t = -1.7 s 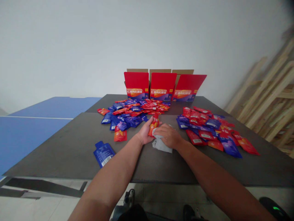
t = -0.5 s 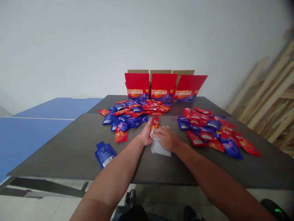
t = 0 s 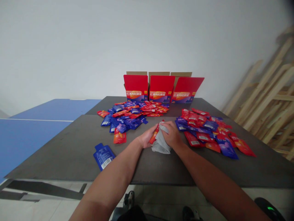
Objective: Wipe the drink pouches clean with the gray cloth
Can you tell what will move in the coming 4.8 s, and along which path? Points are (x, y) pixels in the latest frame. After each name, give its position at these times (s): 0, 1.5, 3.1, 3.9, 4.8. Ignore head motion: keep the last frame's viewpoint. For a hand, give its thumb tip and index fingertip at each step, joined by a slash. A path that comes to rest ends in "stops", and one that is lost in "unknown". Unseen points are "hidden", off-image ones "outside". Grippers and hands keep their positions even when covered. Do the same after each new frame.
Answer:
red drink pouch: (154, 135) (156, 131) (190, 118) hidden hidden
left hand: (158, 125)/(165, 132) (157, 123)/(161, 130) (161, 125)/(161, 123) (160, 126)/(163, 128) (159, 126)/(158, 122)
right hand: (163, 129)/(159, 124) (166, 127)/(164, 123) (189, 117)/(191, 118) (139, 121)/(139, 120) (160, 131)/(158, 130)

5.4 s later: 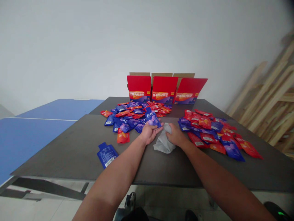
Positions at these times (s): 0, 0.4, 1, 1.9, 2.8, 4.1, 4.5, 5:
gray cloth: (164, 141) (166, 143) (166, 141) (162, 147) (167, 138) (165, 138) (165, 137) (166, 146)
blue drink pouch: (153, 120) (155, 124) (160, 128) (154, 125) (159, 132) (158, 133) (153, 126) (155, 125)
left hand: (158, 127)/(155, 117) (154, 119)/(161, 121) (160, 125)/(163, 124) (153, 120)/(161, 124) (161, 124)/(165, 129) (164, 125)/(164, 130) (155, 121)/(156, 120) (154, 120)/(155, 118)
right hand: (167, 132)/(166, 126) (162, 136)/(161, 130) (164, 129)/(160, 127) (157, 139)/(153, 137) (171, 121)/(169, 120) (170, 121)/(170, 120) (169, 122)/(169, 120) (163, 136)/(159, 134)

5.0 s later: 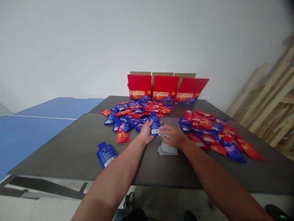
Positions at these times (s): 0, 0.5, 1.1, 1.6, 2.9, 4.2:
blue drink pouch: (155, 125) (160, 129) (153, 126) (158, 132) (157, 131) (158, 129)
left hand: (155, 120)/(156, 118) (162, 125)/(164, 124) (152, 119)/(160, 121) (160, 123)/(167, 128) (160, 123)/(165, 129) (155, 122)/(159, 122)
right hand: (163, 136)/(159, 134) (166, 128)/(163, 125) (161, 136)/(157, 133) (162, 130)/(158, 127) (158, 133)/(154, 130) (161, 133)/(158, 124)

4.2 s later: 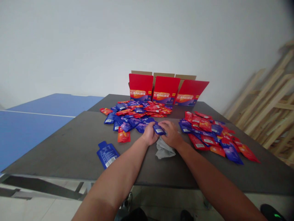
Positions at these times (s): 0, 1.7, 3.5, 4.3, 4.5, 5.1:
gray cloth: (164, 149) (167, 144) (167, 144) (164, 145) (163, 142) (166, 145)
blue drink pouch: (158, 129) (200, 133) hidden hidden hidden hidden
blue drink pouch: (143, 126) (143, 126) (161, 112) (152, 122) (152, 122) (158, 123)
left hand: (156, 123)/(160, 122) (158, 120)/(162, 121) (168, 131)/(170, 128) (147, 117)/(156, 116) (149, 117)/(156, 115) (159, 128)/(161, 121)
right hand: (162, 134)/(159, 124) (203, 134)/(196, 129) (164, 119)/(159, 112) (163, 132)/(168, 125) (165, 131)/(166, 125) (164, 133)/(158, 131)

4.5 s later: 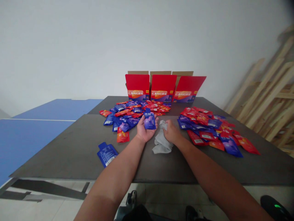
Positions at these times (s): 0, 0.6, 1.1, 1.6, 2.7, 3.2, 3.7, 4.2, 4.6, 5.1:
gray cloth: (162, 140) (164, 142) (167, 136) (163, 146) (162, 144) (161, 145) (164, 138) (165, 137) (164, 145) (164, 143)
blue drink pouch: (149, 120) (154, 122) (160, 128) (153, 124) (153, 125) (157, 128) (158, 130) (152, 123) (151, 123) (156, 126)
left hand: (146, 116)/(153, 114) (156, 126)/(159, 119) (159, 132)/(163, 122) (150, 117)/(159, 120) (152, 118)/(158, 123) (160, 123)/(163, 127) (163, 123)/(165, 129) (152, 119)/(153, 119) (149, 118)/(153, 118) (157, 120)/(159, 120)
right hand: (164, 129)/(164, 123) (162, 131)/(156, 130) (170, 123)/(167, 118) (156, 136)/(152, 132) (158, 130)/(155, 128) (157, 129)/(154, 126) (168, 119)/(167, 116) (169, 118)/(167, 116) (159, 131)/(156, 129) (161, 128)/(158, 125)

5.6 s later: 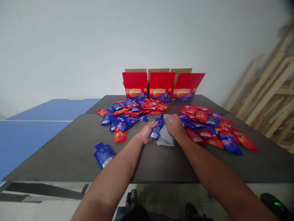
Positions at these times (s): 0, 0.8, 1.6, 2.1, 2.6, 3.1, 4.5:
gray cloth: (165, 136) (161, 143) (162, 139) (160, 145) (164, 139) (162, 142) (160, 140)
blue drink pouch: (157, 128) (155, 127) (152, 126) (155, 130) (157, 132) (152, 123) (185, 117)
left hand: (159, 123)/(162, 121) (155, 118)/(162, 124) (149, 116)/(158, 121) (158, 121)/(163, 126) (163, 127)/(166, 124) (150, 119)/(155, 117) (158, 121)/(159, 119)
right hand: (166, 119)/(164, 116) (157, 128)/(153, 126) (161, 122)/(160, 120) (156, 127)/(154, 124) (165, 118)/(164, 116) (161, 126)/(160, 118) (184, 109)/(185, 110)

